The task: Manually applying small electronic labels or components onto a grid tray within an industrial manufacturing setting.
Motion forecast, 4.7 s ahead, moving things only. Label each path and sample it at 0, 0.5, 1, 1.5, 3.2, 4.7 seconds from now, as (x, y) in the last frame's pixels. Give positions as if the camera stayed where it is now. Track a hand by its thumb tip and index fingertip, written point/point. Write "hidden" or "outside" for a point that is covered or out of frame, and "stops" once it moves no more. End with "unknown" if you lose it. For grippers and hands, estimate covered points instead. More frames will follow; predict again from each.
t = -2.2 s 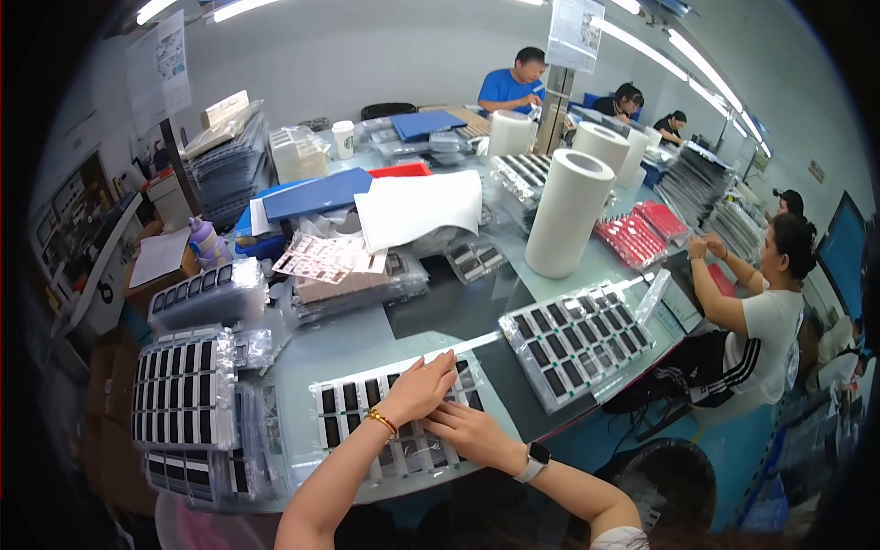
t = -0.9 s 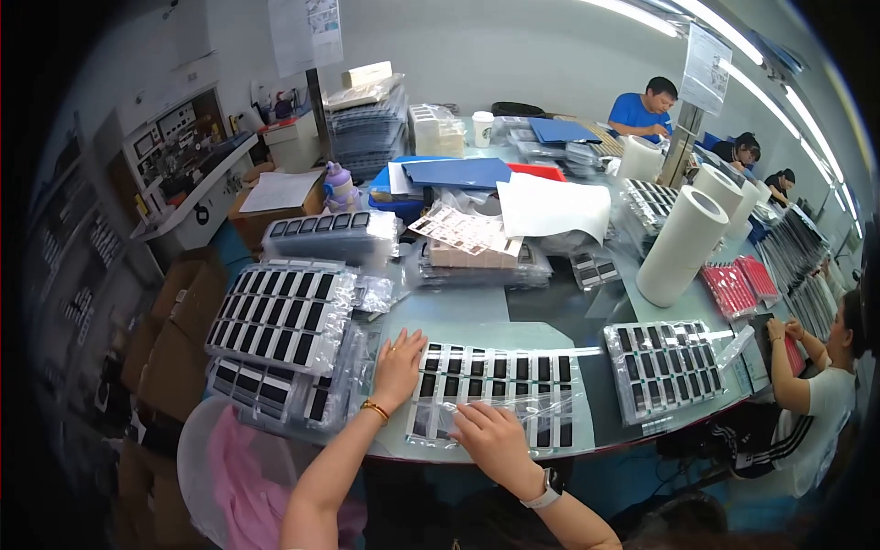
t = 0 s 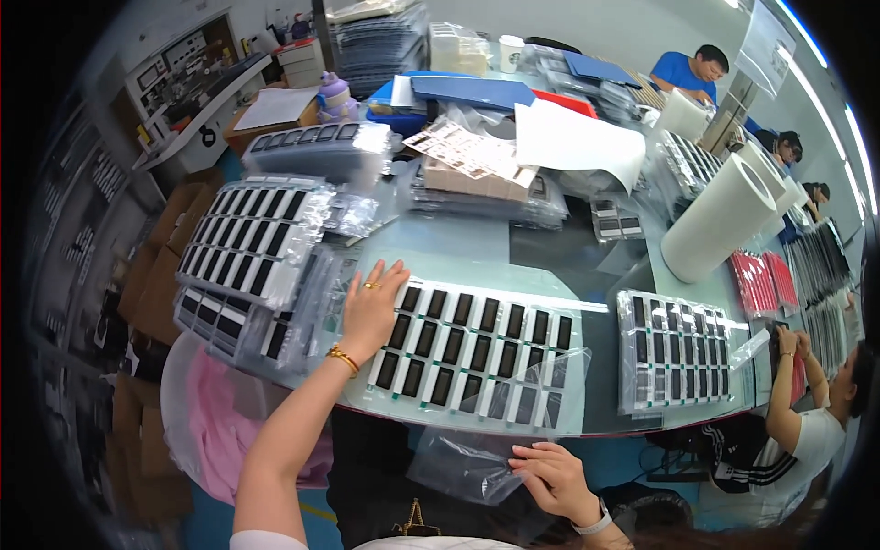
clear plastic film: (495, 443) (545, 459) (576, 480) (587, 484) (108, 385) hidden
left hand: (391, 291)/(405, 274) (385, 290)/(398, 273) (387, 288)/(399, 271) (390, 291)/(403, 273) (121, 421)/(105, 403) (336, 400)/(346, 393)
right hand: (523, 471)/(518, 471) (588, 483)/(579, 490) (633, 486)/(620, 500) (651, 475)/(635, 499) (413, 477)/(406, 463) (380, 368)/(381, 361)

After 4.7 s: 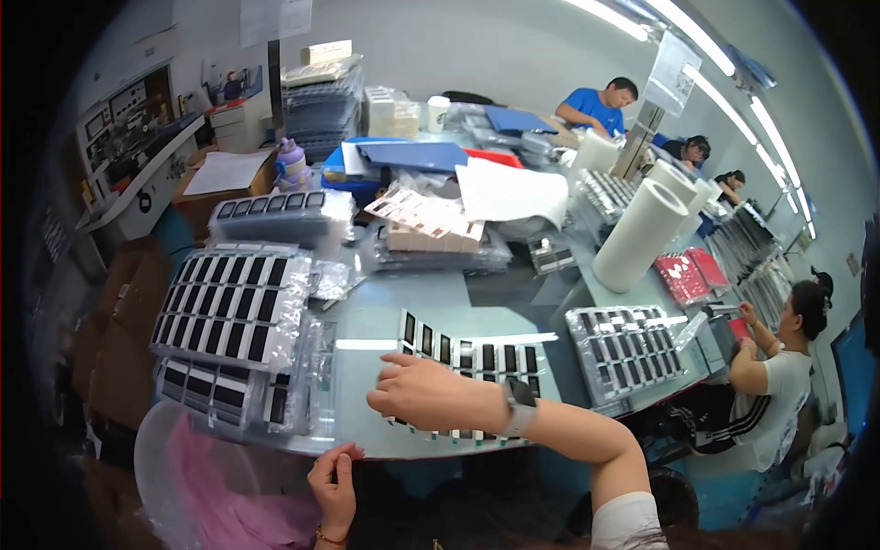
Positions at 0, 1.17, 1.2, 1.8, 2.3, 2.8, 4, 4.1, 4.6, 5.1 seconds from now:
sheet of black display panels in a grid: (467, 382) (453, 390) stops
left hand: (347, 452)/(353, 445) (358, 404)/(349, 378) (357, 405)/(349, 377) (358, 406)/(352, 378) (360, 406)/(352, 379) (354, 405)/(346, 377) (356, 396)/(350, 375) (356, 397)/(351, 377) (352, 400)/(346, 381) (362, 403)/(352, 377)
right hand: (391, 411)/(391, 404) (541, 382)/(537, 382) (542, 385)/(539, 384) (692, 454)/(692, 391) (737, 452)/(745, 378) (764, 485)/(788, 440) (554, 389)/(550, 378) (553, 391)/(548, 380) (550, 396)/(545, 382) (545, 397)/(541, 383)

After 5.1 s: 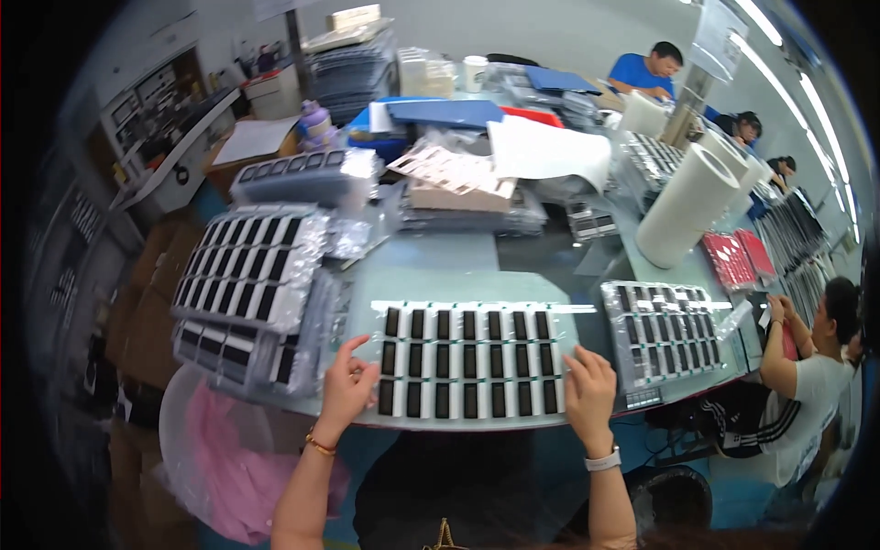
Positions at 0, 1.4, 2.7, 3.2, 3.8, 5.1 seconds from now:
white and red adhesive label sheet: (450, 169) (450, 169) (499, 390) (516, 489) (497, 477) (525, 473)
left hand: (374, 367)/(366, 339) (299, 311)/(296, 297) (499, 463)/(519, 429) (500, 486)/(498, 470) (498, 474)/(496, 468) (536, 467)/(514, 467)
right hand: (571, 375)/(568, 359) (571, 376)/(567, 361) (565, 418)/(552, 379) (534, 464)/(527, 471) (567, 428)/(567, 408) (576, 385)/(576, 384)

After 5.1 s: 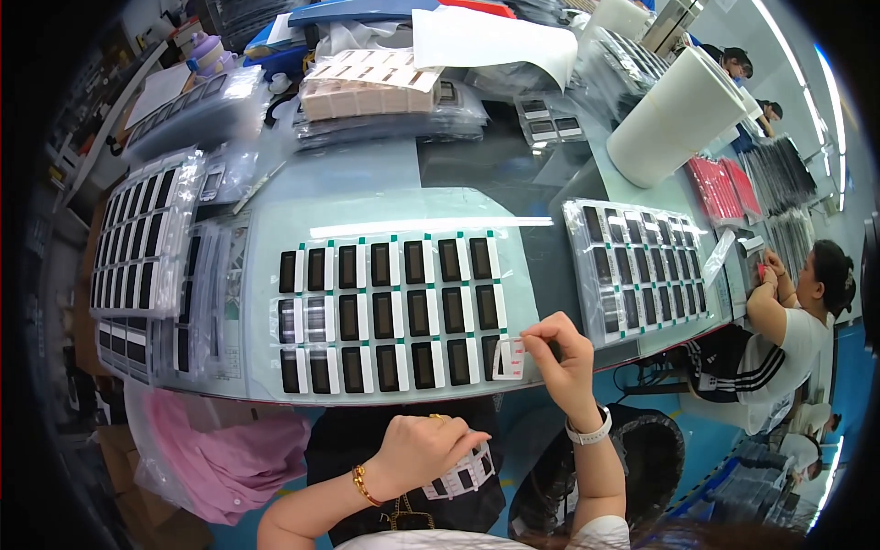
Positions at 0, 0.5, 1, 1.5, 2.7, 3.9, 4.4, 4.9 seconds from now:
white and red adhesive label sheet: (458, 467) (461, 444) (473, 434) (479, 437) (458, 457) (453, 479) (425, 466) (420, 421)
small white and red frame label: (509, 359) (496, 362) (494, 363) (490, 361) (492, 360) (495, 353) stops
small white and red frame label: hidden hidden hidden hidden hidden hidden (483, 443) (464, 369)
left hand: (480, 443)/(453, 441) (478, 418)/(475, 401) (470, 411)/(483, 388) (471, 413)/(486, 381) (480, 400)/(481, 352) (452, 453)/(458, 445) (421, 425)/(425, 428) (438, 415)/(447, 396)
right hand: (525, 341)/(525, 340) (511, 343)/(512, 340) (509, 344)/(510, 340) (509, 343)/(509, 340) (507, 341)/(505, 332) (476, 430)/(471, 428) (497, 411)/(502, 409) (484, 356)/(485, 354)

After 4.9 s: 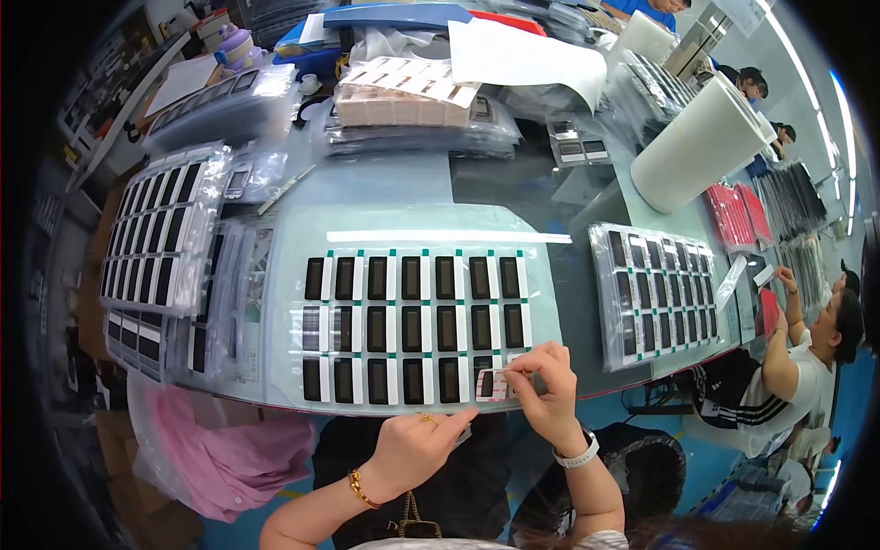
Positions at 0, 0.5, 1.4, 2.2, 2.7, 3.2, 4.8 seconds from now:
white and red adhesive label sheet: (458, 436) (458, 440) (466, 436) (380, 433) (387, 439) (460, 463) (347, 443)
left hand: (460, 428)/(471, 410) (455, 425)/(473, 407) (464, 424)/(486, 402) (450, 423)/(472, 385) (452, 417)/(474, 382) (458, 441)/(464, 414) (440, 425)/(442, 413)
right hand: (509, 373)/(512, 372) (506, 374)/(509, 373) (507, 372)/(510, 369) (520, 372)/(508, 350) (521, 388)/(494, 365) (483, 451)/(481, 429) (475, 374)/(474, 373)

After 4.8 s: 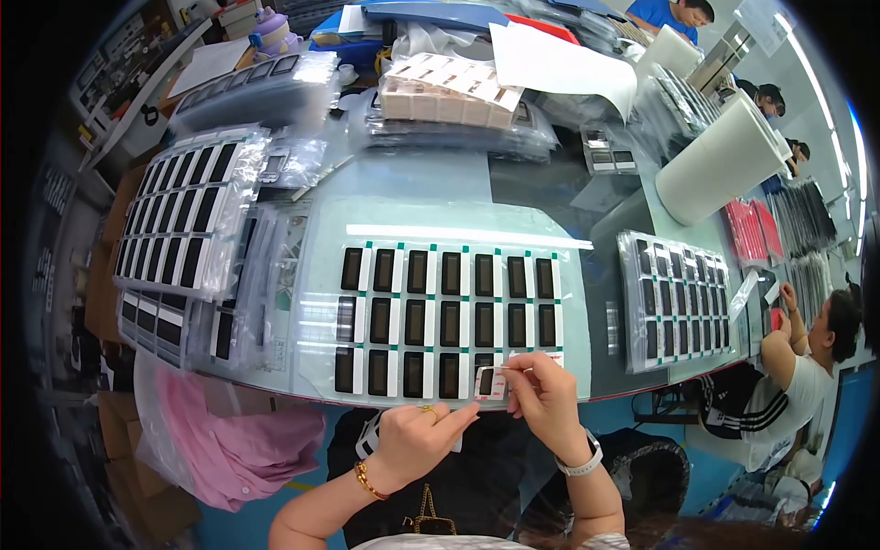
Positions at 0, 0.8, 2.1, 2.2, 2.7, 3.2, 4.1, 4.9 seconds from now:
white and red adhesive label sheet: (374, 436) (371, 433) (375, 436) (375, 436) (374, 439) (376, 438) (451, 475) (482, 502)
left hand: (469, 420)/(472, 408) (467, 418)/(476, 399) (468, 411)/(477, 383) (464, 413)/(476, 382) (457, 417)/(474, 381) (455, 419)/(473, 382) (449, 416)/(457, 398) (468, 483)/(479, 430)
right hand: (507, 371)/(506, 369) (504, 373)/(504, 368) (505, 369)/(508, 355) (514, 371)/(514, 350) (500, 393)/(498, 363) (487, 385)/(481, 357) (465, 475)/(460, 456) (479, 486)/(462, 487)

